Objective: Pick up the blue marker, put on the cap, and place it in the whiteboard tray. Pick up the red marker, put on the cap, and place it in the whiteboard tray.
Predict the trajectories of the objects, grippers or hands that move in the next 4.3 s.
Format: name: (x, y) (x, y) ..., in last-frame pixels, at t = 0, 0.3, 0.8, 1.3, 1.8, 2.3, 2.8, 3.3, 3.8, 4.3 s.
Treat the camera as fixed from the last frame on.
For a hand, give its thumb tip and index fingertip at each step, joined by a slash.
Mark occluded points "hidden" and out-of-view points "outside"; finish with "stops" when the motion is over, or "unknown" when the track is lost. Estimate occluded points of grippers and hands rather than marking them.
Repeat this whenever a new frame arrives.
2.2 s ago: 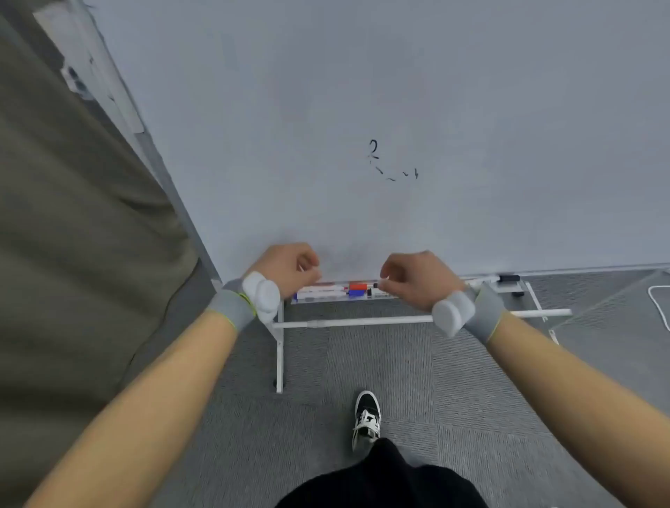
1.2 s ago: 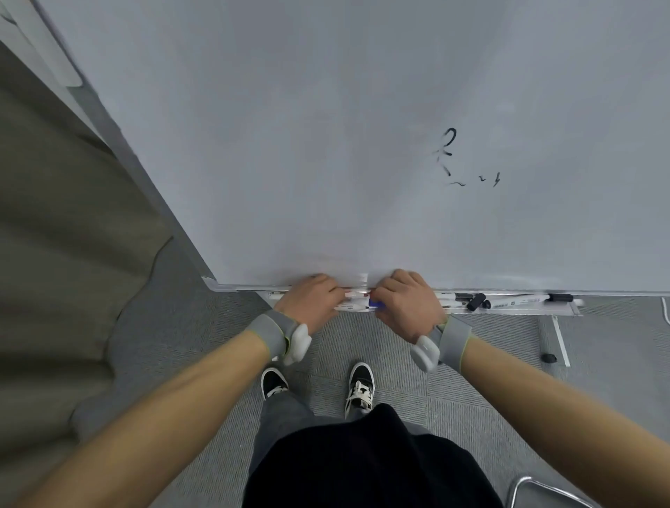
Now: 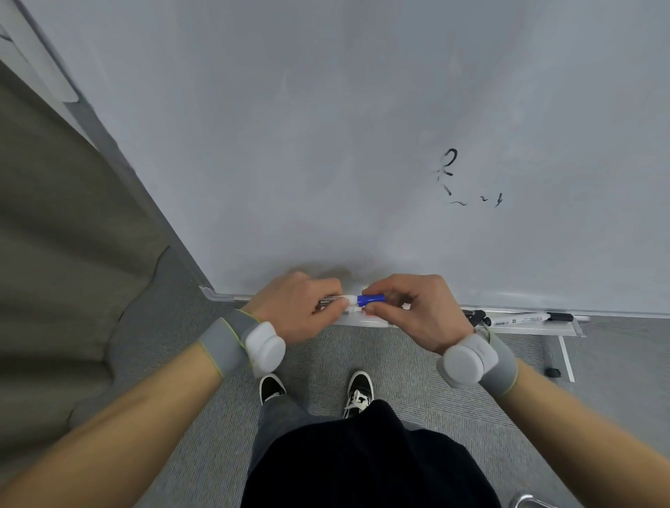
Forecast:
blue marker cap: (371, 300) (381, 306) (351, 308) (356, 313) stops
red whiteboard marker: (340, 309) (340, 309) (340, 309) (340, 309) (337, 301) (335, 300) (341, 287) (350, 302) stops
red marker cap: (378, 310) (378, 310) (378, 310) (370, 309) (369, 311) (387, 303) (396, 288) (398, 294) (402, 300) (383, 302)
left hand: (344, 300)/(331, 303) (362, 303)/(345, 314) (325, 314)/(328, 305) (328, 316)/(321, 318) (312, 332)/(325, 310) (315, 318)/(322, 307) (318, 297)/(324, 302) (345, 310)/(354, 294) (367, 309)/(368, 300) (357, 308)/(355, 299)
right hand: (367, 304)/(364, 293) (372, 310)/(368, 302) (385, 301)/(382, 293) (375, 309)/(375, 304) (382, 322)/(382, 317) (386, 310)/(385, 299) (402, 287)/(396, 282) (401, 297)/(396, 289) (398, 306)/(394, 294) (462, 272)/(456, 280)

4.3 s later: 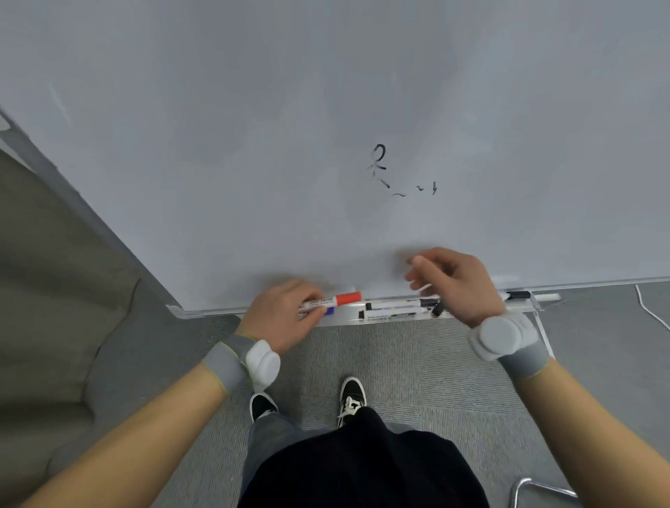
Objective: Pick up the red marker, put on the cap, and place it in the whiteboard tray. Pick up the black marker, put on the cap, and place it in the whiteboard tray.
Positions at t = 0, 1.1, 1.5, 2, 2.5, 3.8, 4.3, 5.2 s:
red whiteboard marker: (316, 304) (288, 317) stops
red marker cap: (349, 299) (327, 314) stops
black whiteboard marker: (389, 314) (407, 312) (397, 308) (409, 293) (427, 284) hidden (395, 363) (395, 363)
black marker cap: (438, 309) (439, 314) (447, 296) (464, 293) (460, 287) hidden (404, 355) hidden
black whiteboard marker: (480, 300) (480, 300) (480, 300) (480, 300) (480, 300) (480, 300) (498, 298) (506, 296)
black marker cap: (518, 295) (518, 295) (518, 295) (518, 295) (518, 295) (518, 295) (519, 297) (556, 298)
left hand: (322, 306)/(319, 298) (375, 333)/(377, 316) (379, 313)/(377, 305) (389, 299)/(390, 291) (411, 291)/(413, 282) (449, 312)/(451, 300) (471, 296)/(475, 296) (485, 302)/(480, 294)
right hand: (414, 259)/(410, 267) (446, 320)/(443, 309) (451, 303)/(447, 291) (468, 295)/(469, 284) (468, 286)/(462, 275) (547, 301)/(546, 302) (523, 287)/(519, 297) (564, 292)/(570, 295)

